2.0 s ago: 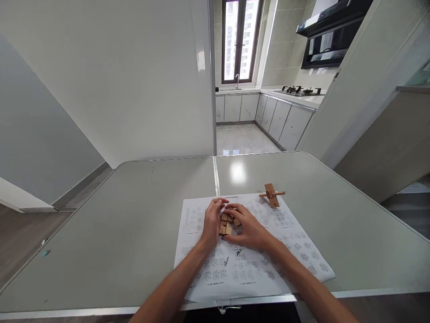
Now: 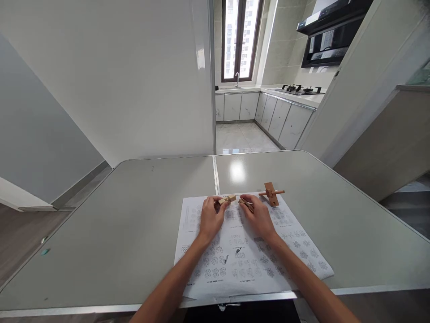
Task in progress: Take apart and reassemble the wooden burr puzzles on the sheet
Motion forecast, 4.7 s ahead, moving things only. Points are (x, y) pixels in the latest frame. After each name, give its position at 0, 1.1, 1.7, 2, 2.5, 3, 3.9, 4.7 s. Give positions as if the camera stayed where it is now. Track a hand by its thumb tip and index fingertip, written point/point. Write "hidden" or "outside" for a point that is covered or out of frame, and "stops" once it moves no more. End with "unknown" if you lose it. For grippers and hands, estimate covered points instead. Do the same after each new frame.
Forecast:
light wooden burr puzzle: (245, 203) (242, 201) (242, 198) (243, 197) (240, 201) (239, 201) (233, 197) (231, 203)
left hand: (228, 201)/(225, 201) (217, 192)/(224, 194) (216, 201)/(219, 195) (220, 201)/(222, 196) (225, 205)/(227, 205) (235, 210)/(229, 219) (227, 198)/(229, 197) (240, 207)/(238, 202)
right hand: (242, 202)/(240, 198) (248, 200)/(242, 190) (245, 199)/(240, 193) (246, 198)/(239, 194) (244, 199)/(237, 201) (244, 199)/(237, 202) (244, 200)/(236, 198) (242, 201)/(239, 208)

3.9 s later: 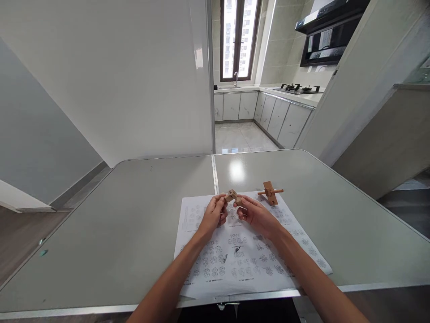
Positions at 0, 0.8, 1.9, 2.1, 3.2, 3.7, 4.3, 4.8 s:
light wooden burr puzzle: (232, 196) (229, 203) (229, 207) (230, 207) (229, 207) (229, 207) (229, 206) (228, 202)
left hand: (226, 197)/(228, 196) (238, 207)/(237, 202) (237, 213)/(238, 194) (238, 212)/(238, 194) (237, 207)/(238, 195) (237, 207)/(237, 195) (239, 213)/(239, 195) (233, 202)/(241, 197)
right hand: (242, 199)/(235, 198) (241, 200)/(237, 207) (239, 202)/(239, 210) (238, 201)/(237, 210) (238, 201)/(233, 208) stops

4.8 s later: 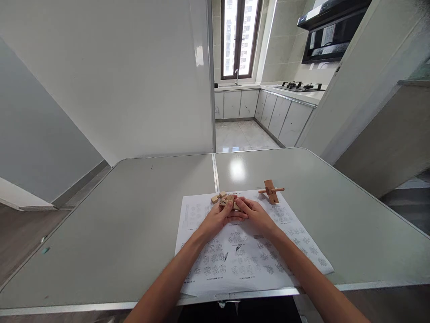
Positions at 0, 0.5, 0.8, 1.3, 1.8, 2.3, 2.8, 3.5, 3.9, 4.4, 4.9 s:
light wooden burr puzzle: (228, 201) (229, 202) (232, 206) (230, 207) (230, 207) (236, 202) (235, 202) (215, 189) (215, 190) (224, 194) (227, 196)
light notched wooden puzzle piece: (217, 197) (217, 197) (217, 197) (217, 197) (217, 197) (217, 197) (217, 197) (217, 197) (217, 197) (230, 203) (233, 203)
left hand: (234, 201)/(241, 196) (236, 203)/(240, 193) (228, 195)/(241, 195) (230, 196)/(240, 198) (232, 197)/(238, 200) (245, 217)/(238, 193) (246, 218)/(239, 193) (218, 191)/(217, 188) (218, 192)/(214, 187) (224, 195)/(225, 190) (231, 200)/(226, 189)
right hand: (237, 200)/(233, 208) (237, 200)/(233, 210) (238, 198)/(237, 212) (232, 205)/(226, 204) (236, 201)/(232, 207) (242, 194)/(240, 211) (242, 195)/(240, 212) (242, 194)/(238, 207) (241, 196)/(238, 207) (233, 205)/(235, 198) (232, 209)/(232, 199)

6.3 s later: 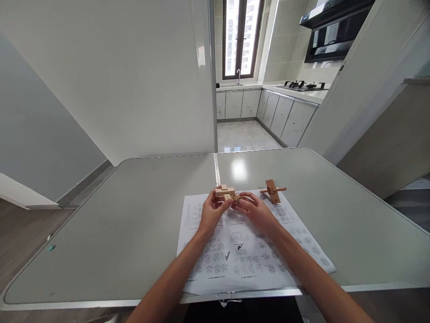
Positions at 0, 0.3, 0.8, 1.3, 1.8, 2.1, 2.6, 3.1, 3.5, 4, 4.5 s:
light wooden burr puzzle: (226, 194) (228, 195) (230, 196) (233, 198) (233, 199) (234, 199) (237, 203) (237, 203) (234, 201) (235, 199) (252, 190)
left hand: (231, 199)/(225, 187) (234, 201)/(225, 187) (237, 204)/(228, 187) (240, 209)/(231, 189) (242, 211)/(232, 190) (241, 208)/(233, 192) (245, 216)/(237, 195) (246, 217)/(237, 194) (244, 212)/(233, 193) (241, 207)/(235, 191) (232, 197)/(232, 195)
right hand: (241, 199)/(240, 196) (245, 199)/(235, 194) (244, 202)/(230, 195) (245, 196)/(231, 201) (246, 195)/(236, 200) (244, 196)/(234, 199) (244, 195)/(232, 200) (246, 194)/(232, 200) (242, 197)/(237, 203) (242, 196)/(235, 206) (252, 190)/(254, 197)

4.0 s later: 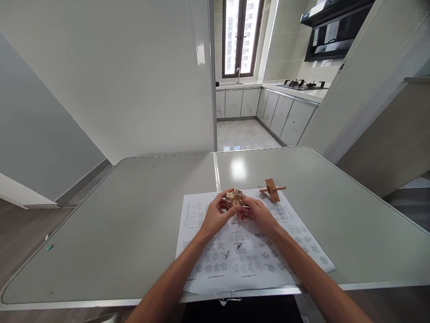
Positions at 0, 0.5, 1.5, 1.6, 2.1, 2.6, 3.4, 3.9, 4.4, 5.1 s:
light wooden burr puzzle: (234, 198) (251, 190) (255, 189) stops
left hand: (241, 207)/(235, 190) (232, 197)/(231, 194) (235, 201)/(236, 204) stops
right hand: (242, 195)/(235, 206) (252, 190)/(254, 196) (248, 193)/(253, 196) (248, 193)/(252, 196) (247, 193)/(249, 196) (247, 193)/(249, 197) (247, 193)/(249, 197) (246, 193)/(249, 196) stops

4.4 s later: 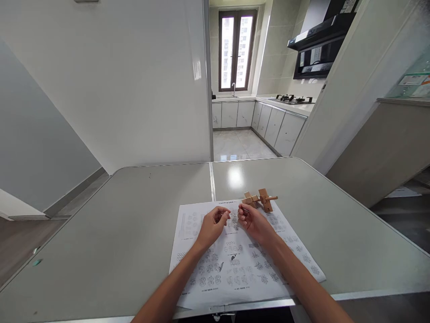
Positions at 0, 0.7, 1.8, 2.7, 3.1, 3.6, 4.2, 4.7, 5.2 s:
dark brown wooden cross puzzle: (265, 200) (265, 200) (264, 197) (267, 198) (249, 200) (229, 212) (226, 212) (228, 212) (224, 209)
left hand: (230, 212)/(231, 215) (230, 212)/(232, 215) (230, 212)/(232, 216) (230, 213)/(232, 216) (227, 210)/(230, 215) (228, 214)/(227, 202) (233, 222)/(224, 198) (237, 226)/(222, 195) (235, 221)/(218, 196)
right hand: (240, 204)/(242, 208) (241, 205)/(241, 209) (269, 194)/(264, 208) (259, 196)/(256, 201) (240, 205)/(237, 212) (223, 226)/(230, 241) (223, 223)/(229, 238) (227, 222)/(226, 225) (237, 205)/(230, 207)

